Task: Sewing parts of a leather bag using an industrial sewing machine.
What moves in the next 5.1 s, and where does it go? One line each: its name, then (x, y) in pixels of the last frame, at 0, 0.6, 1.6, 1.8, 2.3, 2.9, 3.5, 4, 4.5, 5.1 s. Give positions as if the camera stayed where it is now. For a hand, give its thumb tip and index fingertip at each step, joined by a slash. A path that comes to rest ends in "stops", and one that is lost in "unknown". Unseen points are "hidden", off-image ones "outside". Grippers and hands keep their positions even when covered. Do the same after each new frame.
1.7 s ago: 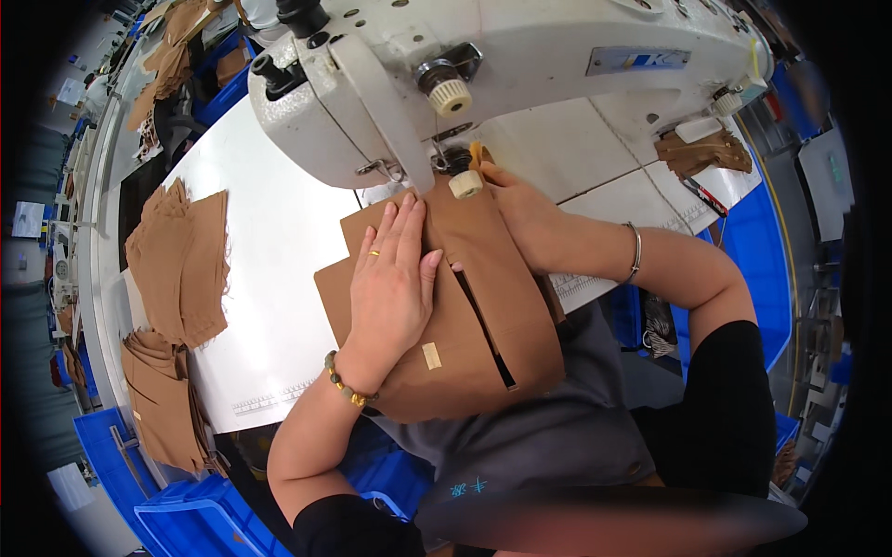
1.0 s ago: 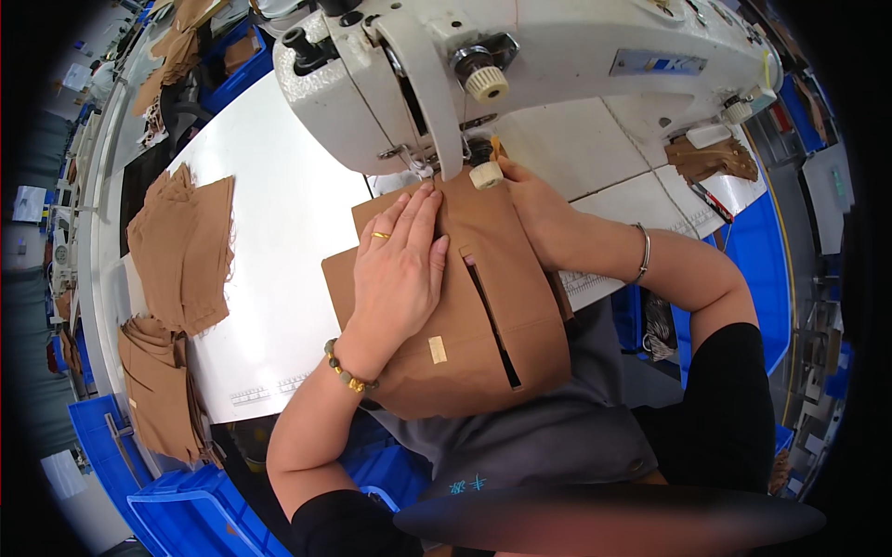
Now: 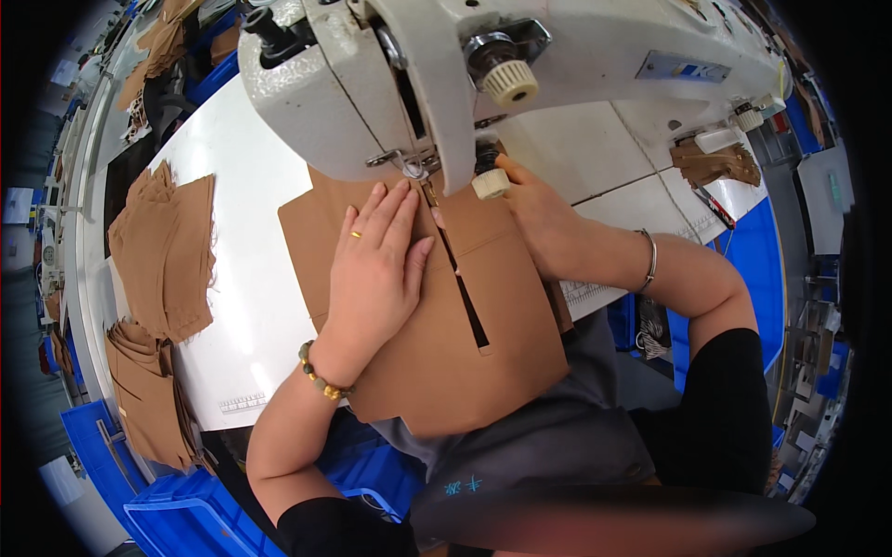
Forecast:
right hand: (483, 248)/(460, 216) (484, 247)/(457, 215) (482, 245)/(456, 213) (484, 244)/(460, 212) (483, 247)/(461, 213) (611, 363)/(619, 342) unknown

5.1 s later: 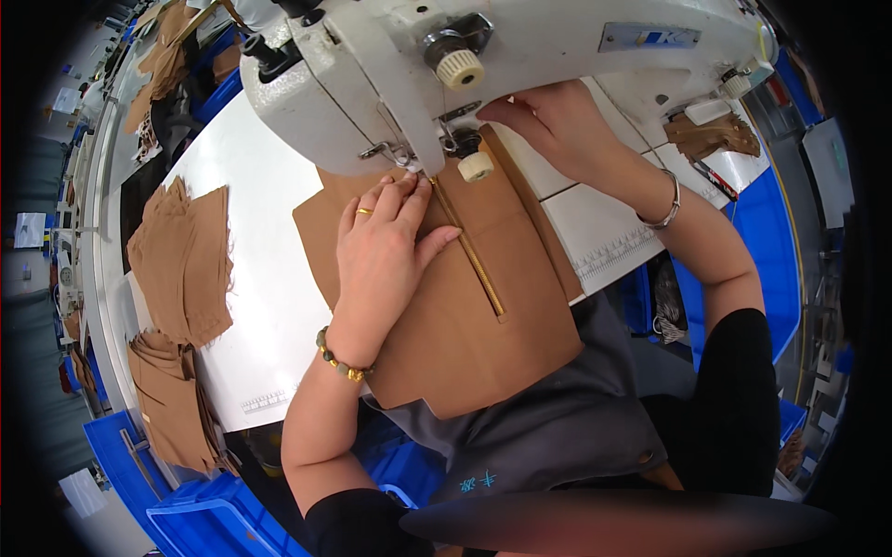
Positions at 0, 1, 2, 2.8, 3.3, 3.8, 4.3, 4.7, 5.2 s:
brown leather bag panel with zipper: (443, 272) (456, 283) (447, 276) (443, 268) (451, 257) (428, 228) (424, 233) (425, 231) (440, 255)
left hand: (449, 230)/(421, 184) (458, 256)/(442, 207) (453, 244)/(440, 196) (446, 235)/(433, 190) (481, 318)/(446, 238) (432, 317)/(432, 296) (425, 303)/(427, 304) (423, 304)/(431, 301) (470, 353)/(479, 308)
right hand: (483, 118)/(484, 111) (451, 215)/(435, 196) (458, 210)/(440, 187) (454, 198)/(448, 182) (487, 221)/(483, 203) (540, 300)/(546, 288) (520, 321)/(506, 307) (523, 320)/(511, 306) (529, 335)/(506, 325)

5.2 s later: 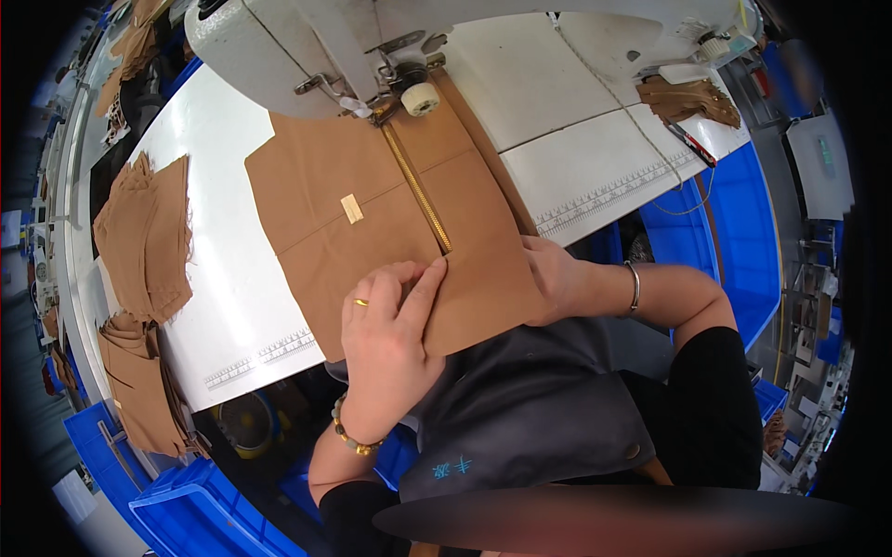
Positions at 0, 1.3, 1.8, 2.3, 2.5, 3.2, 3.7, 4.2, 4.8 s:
brown leather bag panel with zipper: (397, 212) (401, 210) (397, 212) (403, 211) (403, 203) (388, 182) (374, 167) (379, 156) (382, 157)
left hand: (431, 315)/(438, 266) (494, 340)/(444, 270) (448, 295)/(434, 239) (447, 279)/(403, 192) (437, 264)/(395, 177) (416, 224)/(383, 165) (424, 241)/(404, 186) (407, 193)/(382, 144) (400, 185)/(379, 149)
right hand: (495, 297)/(469, 285) (528, 246)/(525, 229) (488, 287)/(464, 265) (469, 269)/(432, 196) (463, 257)/(424, 179) (438, 223)/(415, 176) (440, 220)/(428, 193) (416, 181)/(407, 150) (418, 177)/(409, 147)

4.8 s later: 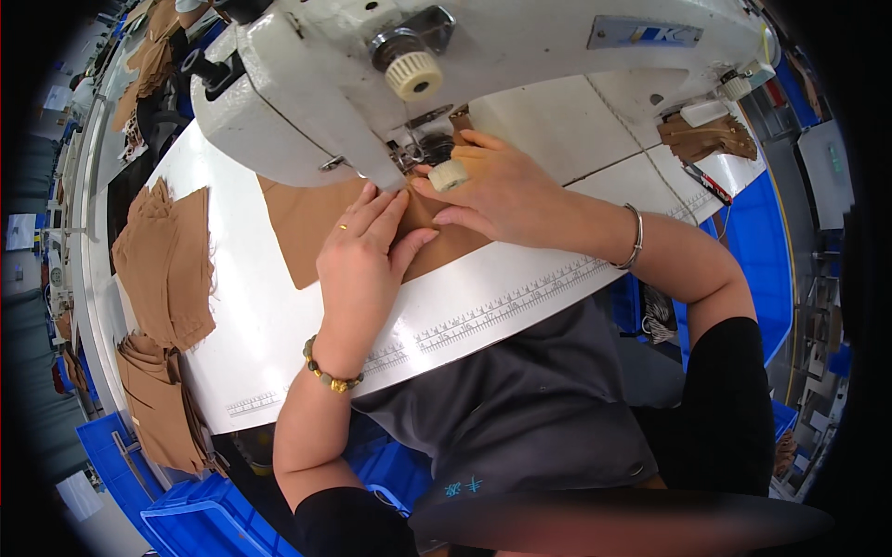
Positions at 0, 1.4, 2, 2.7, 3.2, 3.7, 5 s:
brown leather bag panel with zipper: (404, 202) (396, 196) (393, 191) (401, 196) (507, 149) (505, 146) (548, 133)
left hand: (423, 230)/(402, 194) (430, 234)/(405, 191) (430, 229)/(404, 189) (421, 223)/(397, 190) (387, 198)/(366, 174) (424, 221)/(401, 193) (477, 188)/(485, 153)
right hand: (440, 222)/(431, 191) (437, 217)/(422, 183) (435, 213)/(421, 179) (437, 217)/(427, 184) (458, 299)/(431, 253) unknown

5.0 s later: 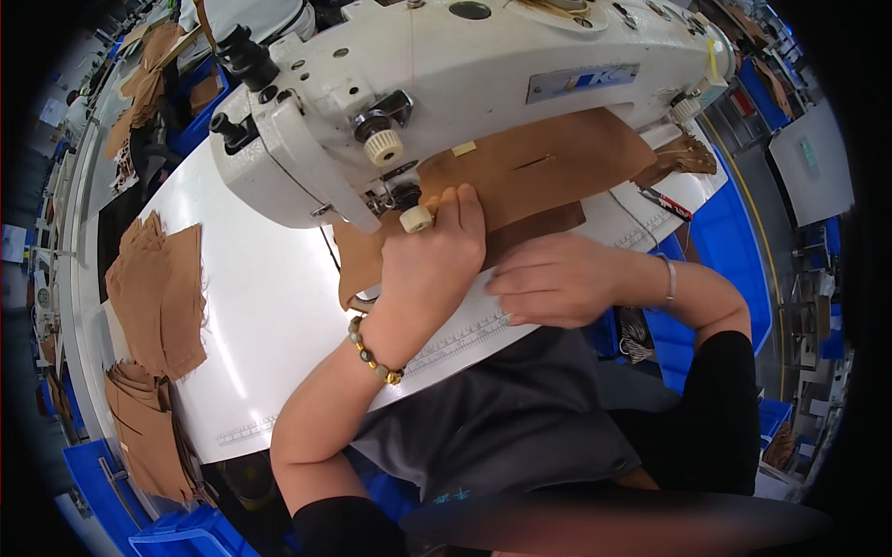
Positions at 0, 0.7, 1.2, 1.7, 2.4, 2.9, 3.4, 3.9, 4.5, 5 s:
brown leather bag panel with zipper: (509, 174) (497, 200) (476, 198) (475, 180) (484, 172) (480, 179) (484, 176) (484, 177) (472, 182) (476, 179)
left hand: (446, 228)/(453, 195) (379, 273)/(398, 235) (370, 259)/(375, 234) (364, 255)/(372, 244) (356, 241)/(360, 235) (378, 324)/(362, 293) (399, 213)/(391, 184) (381, 219)/(378, 192) (392, 269)/(388, 233) (396, 265)/(384, 226)
right hand: (517, 311)/(516, 297) (481, 245)/(474, 224) (553, 336)/(526, 303) (451, 254)/(428, 226) (451, 239)/(441, 222) (443, 251)/(435, 239) (441, 234)/(412, 213) (446, 238)/(415, 216) (443, 295)/(416, 225) (452, 285)/(421, 218)

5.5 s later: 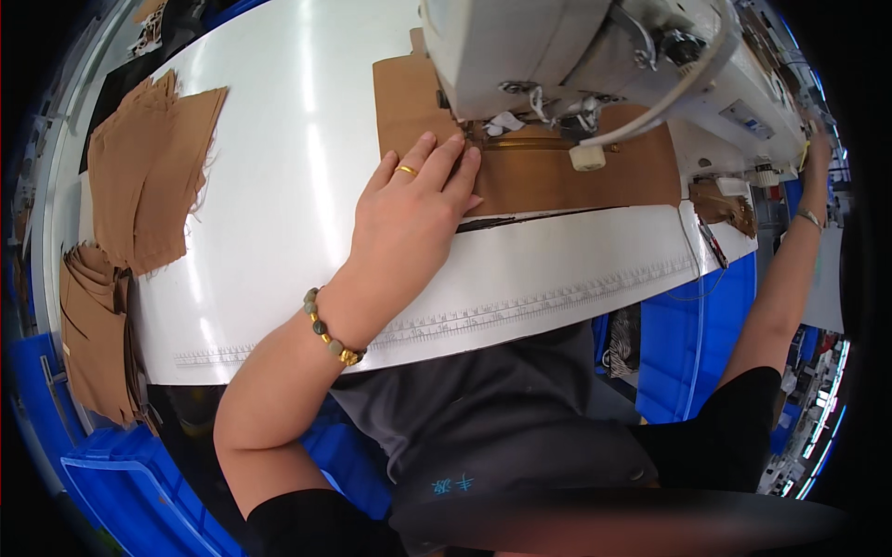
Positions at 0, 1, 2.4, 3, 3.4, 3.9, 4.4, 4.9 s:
brown leather bag panel with zipper: (544, 160) (534, 157) (559, 150) (570, 140) (570, 136) (570, 135) (573, 135) (591, 142)
sewing machine handwheel: (808, 142) (803, 148) (799, 167) hidden hidden hidden hidden hidden
left hand: (470, 195)/(472, 150) (481, 192)/(478, 151) (456, 197)/(462, 165) (454, 197)/(460, 160) (450, 193)/(456, 157) (449, 192)/(455, 157) (449, 186)/(454, 155) (447, 185)/(453, 154)

